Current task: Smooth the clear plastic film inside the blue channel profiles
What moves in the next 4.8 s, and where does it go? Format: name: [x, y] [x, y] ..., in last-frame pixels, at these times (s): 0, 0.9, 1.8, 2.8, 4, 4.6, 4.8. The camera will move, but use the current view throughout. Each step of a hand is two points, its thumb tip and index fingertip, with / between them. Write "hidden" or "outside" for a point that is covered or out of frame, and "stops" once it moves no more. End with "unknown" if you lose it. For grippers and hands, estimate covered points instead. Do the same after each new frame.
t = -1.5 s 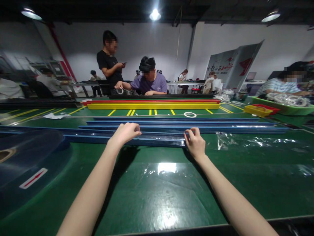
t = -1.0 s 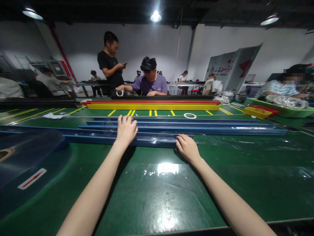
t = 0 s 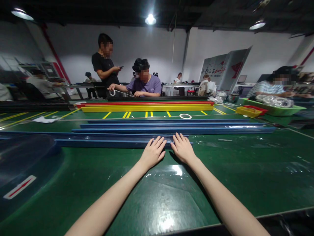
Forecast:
clear plastic film strip: [140, 139] [136, 139] [131, 139] [131, 139] [128, 138] stops
right hand: [171, 144]/[173, 136] [177, 139]/[177, 136] [178, 139]/[181, 135] [178, 139]/[180, 136] [179, 138]/[181, 136] [178, 139]/[178, 138] [172, 142]/[172, 139]

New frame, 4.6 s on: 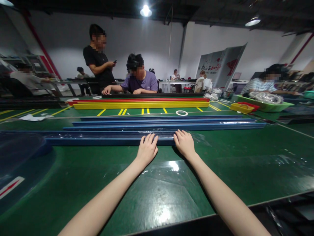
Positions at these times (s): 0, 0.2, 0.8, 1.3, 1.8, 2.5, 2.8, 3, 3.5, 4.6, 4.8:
left hand: [156, 146]/[160, 137] [158, 148]/[163, 139] [158, 148]/[162, 138] [157, 147]/[162, 138] [156, 146]/[159, 136] [165, 141]/[163, 137] stops
right hand: [174, 135]/[175, 134] [168, 138]/[168, 135] [167, 140]/[167, 134] [169, 139]/[172, 132] [169, 139]/[171, 132] [187, 136]/[185, 135] [184, 144]/[182, 138] [183, 143]/[179, 138] [185, 141]/[183, 138] [185, 142]/[184, 140] [185, 142]/[184, 140]

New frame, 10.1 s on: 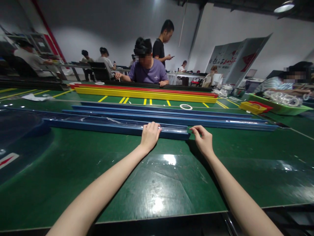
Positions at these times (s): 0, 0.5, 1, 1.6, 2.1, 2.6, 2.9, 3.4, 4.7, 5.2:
right hand: [193, 129]/[191, 131] [196, 131]/[192, 128] [193, 132]/[192, 128] [187, 136]/[183, 132] [187, 136]/[184, 133] [187, 136]/[184, 135] [187, 135]/[184, 135] stops

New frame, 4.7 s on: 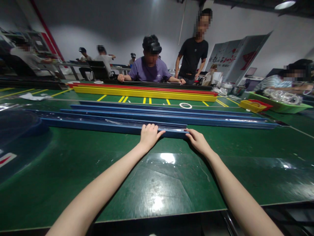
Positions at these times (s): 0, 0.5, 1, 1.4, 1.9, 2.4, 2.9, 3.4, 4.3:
right hand: [187, 134]/[183, 131] [187, 134]/[183, 131] [187, 134]/[183, 131] [187, 134]/[187, 131] [187, 134]/[189, 134] [181, 127]/[182, 130] [169, 121]/[172, 128] [169, 122]/[170, 127] [167, 124]/[169, 129]

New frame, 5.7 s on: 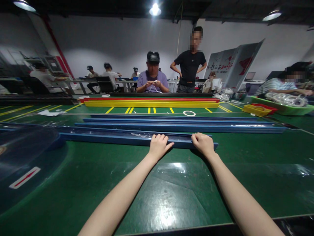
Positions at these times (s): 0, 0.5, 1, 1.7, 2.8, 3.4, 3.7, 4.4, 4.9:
blue channel profile: [133, 138] [134, 139] [134, 139] [134, 139] [134, 139] [135, 139] [140, 140] stops
right hand: [193, 135]/[194, 141] [182, 135]/[184, 140] [182, 135]/[184, 140] [186, 134]/[188, 140] [182, 134]/[183, 139] [183, 134]/[184, 139] [189, 135]/[191, 141] stops

